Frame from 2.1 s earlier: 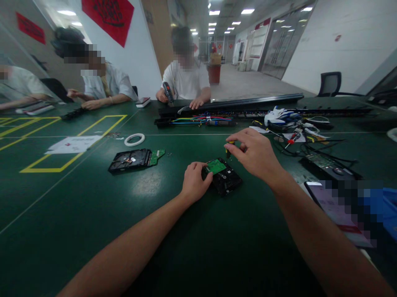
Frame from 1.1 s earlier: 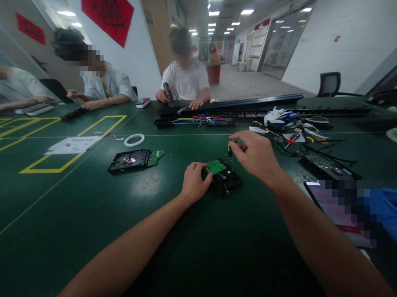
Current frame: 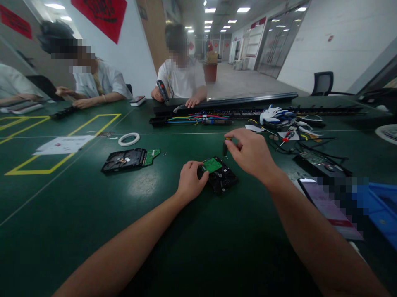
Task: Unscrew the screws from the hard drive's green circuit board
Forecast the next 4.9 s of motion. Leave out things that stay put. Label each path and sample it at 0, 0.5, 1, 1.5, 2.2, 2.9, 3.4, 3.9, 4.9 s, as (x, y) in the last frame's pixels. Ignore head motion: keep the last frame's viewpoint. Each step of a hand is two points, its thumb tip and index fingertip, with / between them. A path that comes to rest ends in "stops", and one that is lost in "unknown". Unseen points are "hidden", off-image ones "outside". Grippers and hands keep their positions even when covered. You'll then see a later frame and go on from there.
left hand: (206, 172)/(204, 165) (206, 172)/(204, 165) (206, 172)/(205, 165) (230, 191)/(227, 171) stops
right hand: (229, 141)/(225, 140) (223, 142)/(233, 144) (229, 143)/(223, 140) (228, 141)/(224, 139) (230, 141)/(223, 139) (225, 141)/(224, 142) (227, 140)/(226, 136) (233, 144)/(229, 144) (232, 142)/(228, 140)

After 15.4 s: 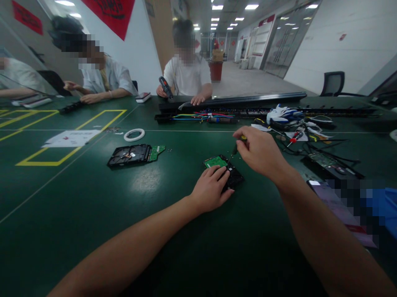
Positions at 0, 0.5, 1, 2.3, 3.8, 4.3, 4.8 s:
right hand: (240, 141)/(233, 139) (240, 141)/(232, 138) (227, 144)/(240, 145) (233, 140)/(233, 143) (234, 141)/(230, 140) (235, 141)/(233, 137) (235, 142)/(232, 136)

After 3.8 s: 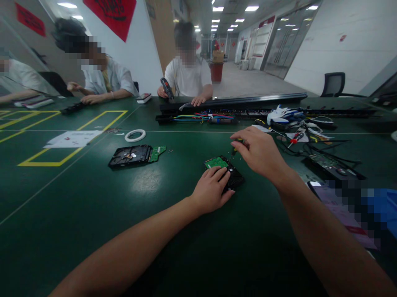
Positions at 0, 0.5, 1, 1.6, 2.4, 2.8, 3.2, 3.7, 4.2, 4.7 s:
black hard drive with green circuit board: (225, 174) (224, 174) (223, 175) (224, 174) (224, 174) (223, 175) (213, 176) (212, 177) (210, 176) (210, 173)
yellow and black screwdriver: (234, 150) (233, 149) (232, 149) (233, 149) (254, 131) (248, 143) (234, 158) (246, 160) (252, 168) (252, 170)
left hand: (233, 191)/(231, 172) (234, 191)/(232, 173) (234, 192)/(231, 173) (233, 192)/(231, 173) (234, 192)/(231, 173) (230, 192)/(229, 174) (191, 192)/(213, 179) (222, 193)/(208, 168) (215, 191)/(207, 165) (209, 187)/(206, 164)
right hand: (235, 141)/(230, 140) (236, 142)/(234, 138) (235, 142)/(232, 136) (236, 143)/(233, 135) (246, 130)/(242, 121) (242, 143)/(236, 139) (231, 163)/(224, 157) (243, 159)/(242, 160) (244, 161)/(244, 162) (245, 161)/(239, 156)

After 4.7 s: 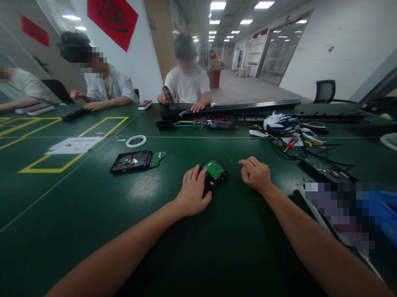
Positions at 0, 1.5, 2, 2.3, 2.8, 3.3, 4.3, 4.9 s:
left hand: (210, 191)/(207, 168) (210, 193)/(210, 167) (212, 192)/(210, 167) (212, 192)/(210, 168) (212, 192)/(209, 166) (211, 192)/(211, 170) (211, 192)/(213, 173) (211, 193)/(214, 173)
right hand: (243, 165)/(238, 161) (239, 167)/(239, 168) stops

